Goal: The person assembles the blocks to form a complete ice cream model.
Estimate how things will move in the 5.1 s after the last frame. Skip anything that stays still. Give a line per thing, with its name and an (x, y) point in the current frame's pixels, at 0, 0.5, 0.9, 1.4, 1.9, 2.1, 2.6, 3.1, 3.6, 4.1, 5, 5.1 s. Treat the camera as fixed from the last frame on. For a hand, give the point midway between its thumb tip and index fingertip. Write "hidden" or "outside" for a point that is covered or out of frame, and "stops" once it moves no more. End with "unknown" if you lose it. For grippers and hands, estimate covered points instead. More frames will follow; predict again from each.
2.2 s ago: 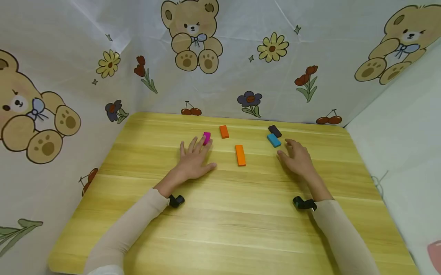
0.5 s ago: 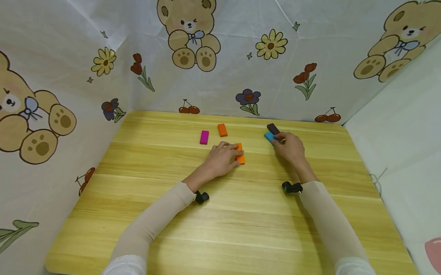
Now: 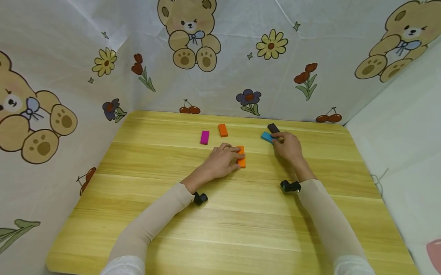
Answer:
blue block: (268, 137) (260, 136) (252, 136) (245, 136) (244, 138) (243, 139) (242, 143) (241, 145) stops
right hand: (276, 137) (268, 135) (259, 134) (252, 135) (252, 137) (251, 138) (249, 140) (249, 144) (249, 147) (249, 147) (277, 129) (278, 127)

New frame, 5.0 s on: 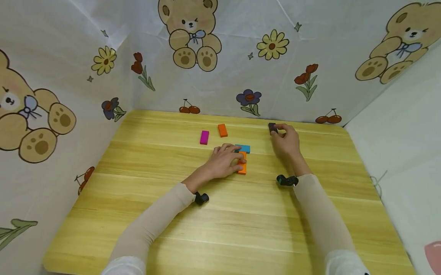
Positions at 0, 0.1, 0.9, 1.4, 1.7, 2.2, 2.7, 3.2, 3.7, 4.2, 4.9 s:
dark purple block: (273, 129) (273, 129) (272, 128) (271, 128) (268, 128) (264, 129) (257, 130) (252, 132) (247, 134) (245, 137) (242, 141)
right hand: (277, 129) (278, 128) (277, 128) (276, 128) (275, 129) (272, 129) (265, 129) (260, 131) (255, 133) (253, 136) (250, 141)

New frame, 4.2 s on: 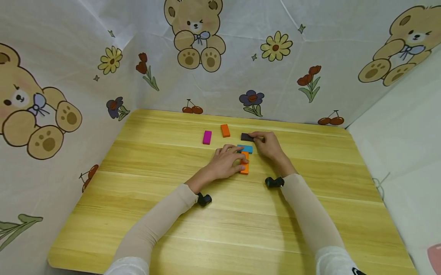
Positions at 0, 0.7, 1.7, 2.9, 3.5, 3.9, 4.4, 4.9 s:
left hand: (249, 166) (249, 166) (248, 166) (235, 142) (228, 127) stops
right hand: (255, 136) (252, 141) (250, 153) (248, 156) (248, 156) unknown

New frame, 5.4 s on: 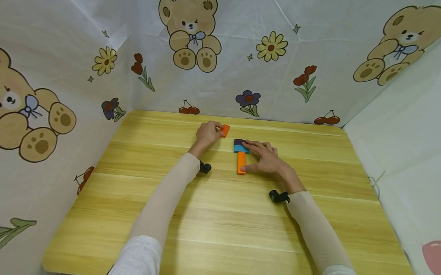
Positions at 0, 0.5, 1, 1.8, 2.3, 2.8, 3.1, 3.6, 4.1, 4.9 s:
short red-orange block: (225, 131) (227, 131) (229, 131) (233, 132) (238, 133) (242, 135) (241, 136) stops
left hand: (226, 129) (228, 129) (228, 128) (232, 128) (237, 129) (241, 131) (241, 132) (241, 133) (241, 136) (209, 132)

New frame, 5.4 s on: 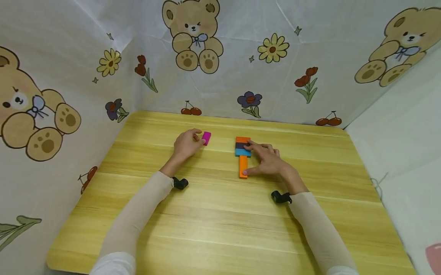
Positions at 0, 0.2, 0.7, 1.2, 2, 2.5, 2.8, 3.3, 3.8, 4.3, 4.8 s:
magenta block: (206, 138) (206, 138) (206, 138) (206, 137) (207, 136) (208, 135) (209, 134) (209, 131) (209, 129) (211, 128) (218, 128)
left hand: (206, 136) (206, 137) (206, 139) (206, 138) (206, 137) (207, 135) (207, 133) (208, 130) (207, 128) (210, 127) (216, 126)

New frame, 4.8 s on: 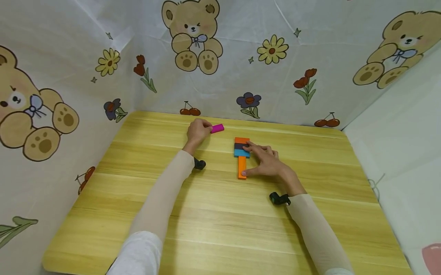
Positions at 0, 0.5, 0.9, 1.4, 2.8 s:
magenta block: (217, 128) (222, 128) (227, 129) (233, 129) (242, 133)
left hand: (215, 127) (220, 126) (225, 126) (231, 127) (240, 130)

